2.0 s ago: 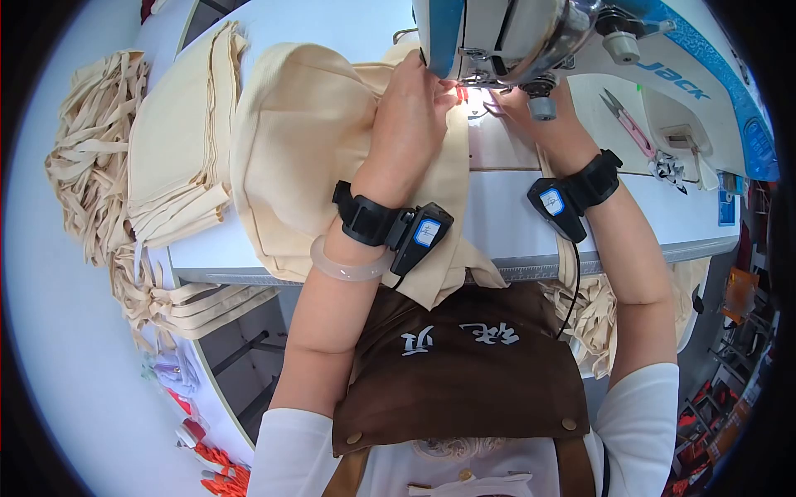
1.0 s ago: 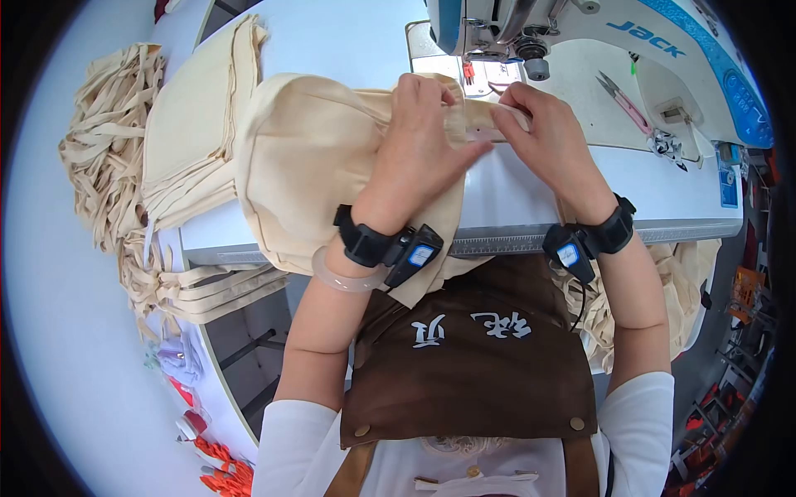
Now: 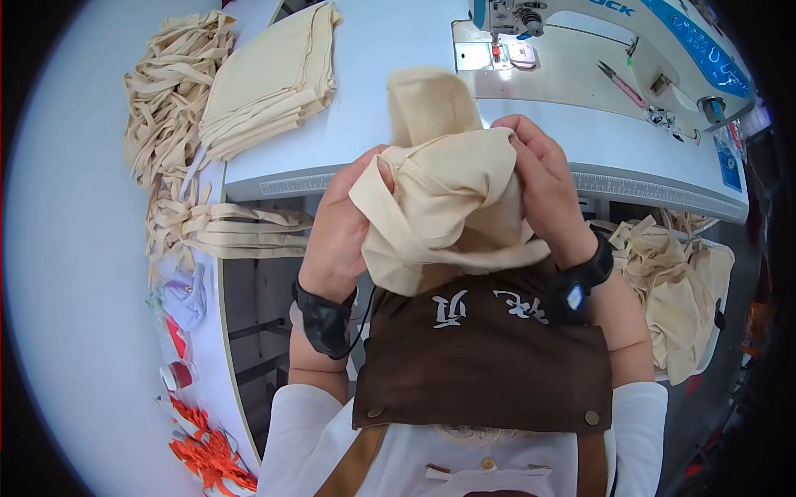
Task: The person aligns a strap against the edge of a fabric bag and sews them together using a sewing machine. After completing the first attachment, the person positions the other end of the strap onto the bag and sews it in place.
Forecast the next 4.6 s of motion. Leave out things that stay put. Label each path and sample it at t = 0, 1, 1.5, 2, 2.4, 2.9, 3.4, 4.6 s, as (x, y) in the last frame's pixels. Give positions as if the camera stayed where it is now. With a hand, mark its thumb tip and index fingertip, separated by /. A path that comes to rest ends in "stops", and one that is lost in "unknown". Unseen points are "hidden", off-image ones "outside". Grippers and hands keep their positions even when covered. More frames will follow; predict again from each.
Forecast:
cream fabric bag with straps: (442, 193) (437, 219) (441, 210) (436, 194) (433, 182) (425, 183) (412, 178) (439, 154)
left hand: (384, 165)/(417, 145) (441, 227)/(440, 179) (426, 207)/(435, 152) (428, 155)/(445, 120) (431, 152)/(442, 129) (444, 115)/(420, 100) (443, 134)/(422, 123) (495, 99)/(479, 89)
right hand: (498, 145)/(482, 142) (467, 210)/(462, 196) (481, 185)/(485, 180) (474, 168)/(479, 157) (479, 157)/(489, 149) (463, 150)/(471, 149) (461, 145)/(470, 145) (497, 143)/(488, 114)

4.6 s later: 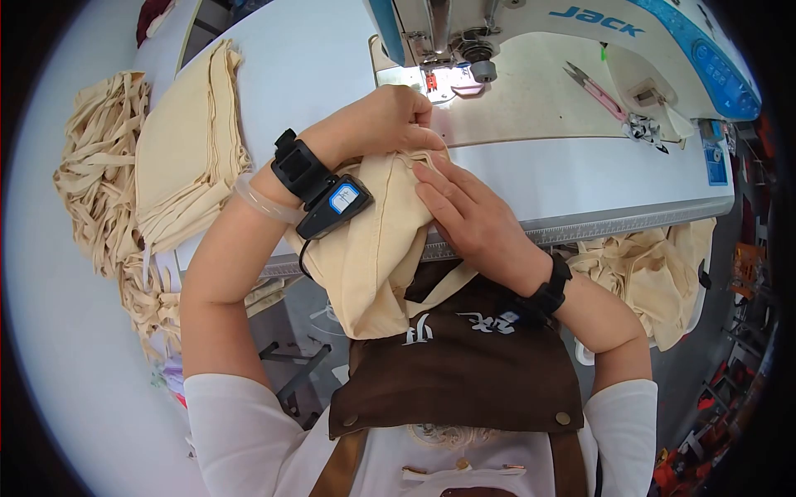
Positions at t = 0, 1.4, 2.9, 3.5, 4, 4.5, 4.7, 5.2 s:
cream fabric bag with straps: (376, 242) (392, 206) (341, 189) (336, 189) (331, 187) (330, 178) stops
small gray label: hidden (674, 157) (442, 161) (438, 160) (440, 167) (439, 157) stops
left hand: (435, 147)/(413, 135) (410, 175)/(430, 162) (429, 168)/(434, 168) (424, 158)/(431, 166) (431, 160)/(432, 167) stops
right hand: (442, 215)/(426, 187) (674, 166)/(679, 164) (446, 168)/(452, 152) (436, 171)/(440, 159) (445, 158)/(444, 151) (443, 158)/(444, 146) stops

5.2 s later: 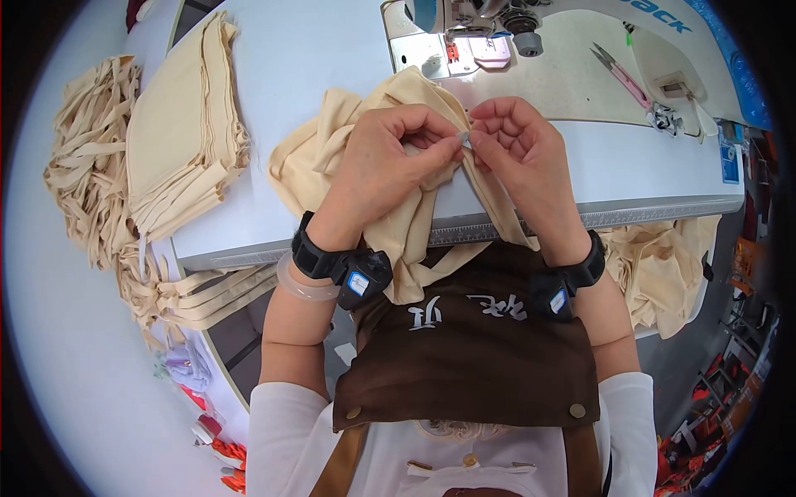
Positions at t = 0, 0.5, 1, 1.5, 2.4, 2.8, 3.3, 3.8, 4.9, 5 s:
cream fabric bag with straps: (342, 155) (342, 155) (348, 156) (350, 150) (353, 137) (348, 134) (343, 132) (345, 132) (345, 140) (345, 140)
small gray label: (464, 138) (465, 139) (490, 106) (471, 103) (473, 105) hidden hidden hidden hidden hidden
left hand: (457, 144)/(454, 144) (455, 138)/(457, 140) (454, 151)/(449, 125) (455, 151)/(452, 121) (459, 136)/(469, 109) (463, 148)/(473, 112) (458, 152)/(465, 114) (437, 164)/(468, 115) (427, 160)/(463, 108) (428, 158)/(464, 108)
right hand: (471, 136)/(470, 116) (470, 137)/(471, 119) (498, 103)/(502, 84) (479, 94)/(488, 84) (479, 94)/(485, 88) (482, 100)/(488, 89) (493, 139)/(478, 114) (500, 154)/(482, 116) (506, 150)/(476, 114) (505, 151)/(476, 114)

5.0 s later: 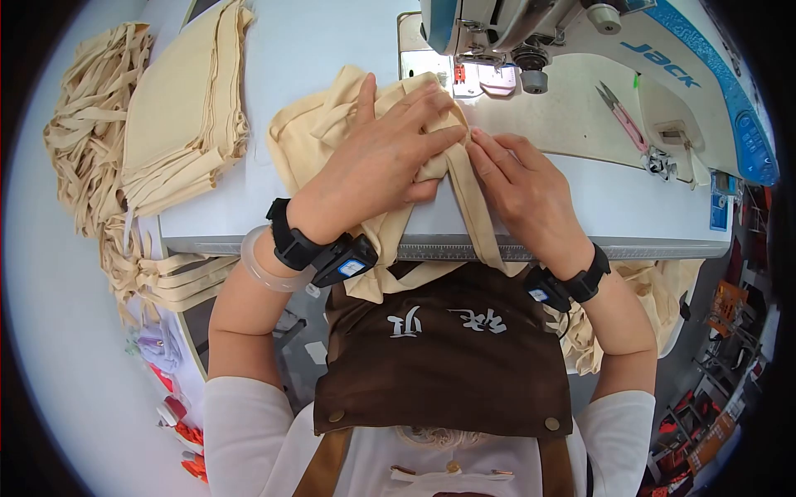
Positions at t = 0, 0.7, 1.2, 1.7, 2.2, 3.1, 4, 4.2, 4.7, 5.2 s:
cream fabric bag with straps: (342, 147) (347, 141) (346, 137) (341, 113) (344, 97) (345, 95) (343, 92) (343, 89) stops
left hand: (420, 174)/(462, 131) (417, 168)/(459, 132) (419, 171)/(462, 135) (416, 143)/(451, 108) (424, 118)/(453, 83) (424, 116)/(451, 82) (427, 117)/(454, 82) (426, 115)/(453, 79) (428, 111)/(449, 70) (427, 106)/(450, 71)
right hand: (496, 177)/(472, 138) (496, 184)/(478, 143) (493, 185)/(479, 142) (487, 157)/(473, 113) (474, 127)/(466, 90) (479, 133)/(464, 86) (477, 136)/(480, 104) stops

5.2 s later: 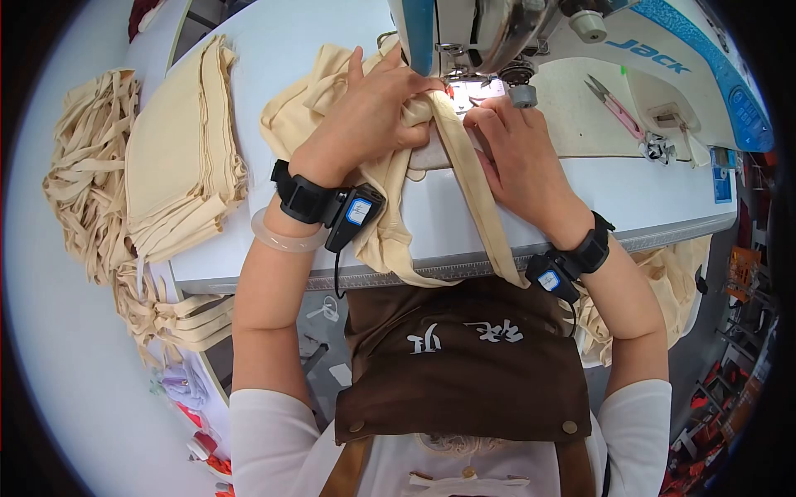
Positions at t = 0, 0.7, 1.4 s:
cream fabric bag with straps: (333, 117) (332, 118) (325, 166)
left hand: (419, 128)/(437, 89) (423, 134)/(441, 87) (406, 186)/(424, 149)
right hand: (475, 151)/(472, 118) (474, 151)/(472, 118) (486, 185)/(486, 150)

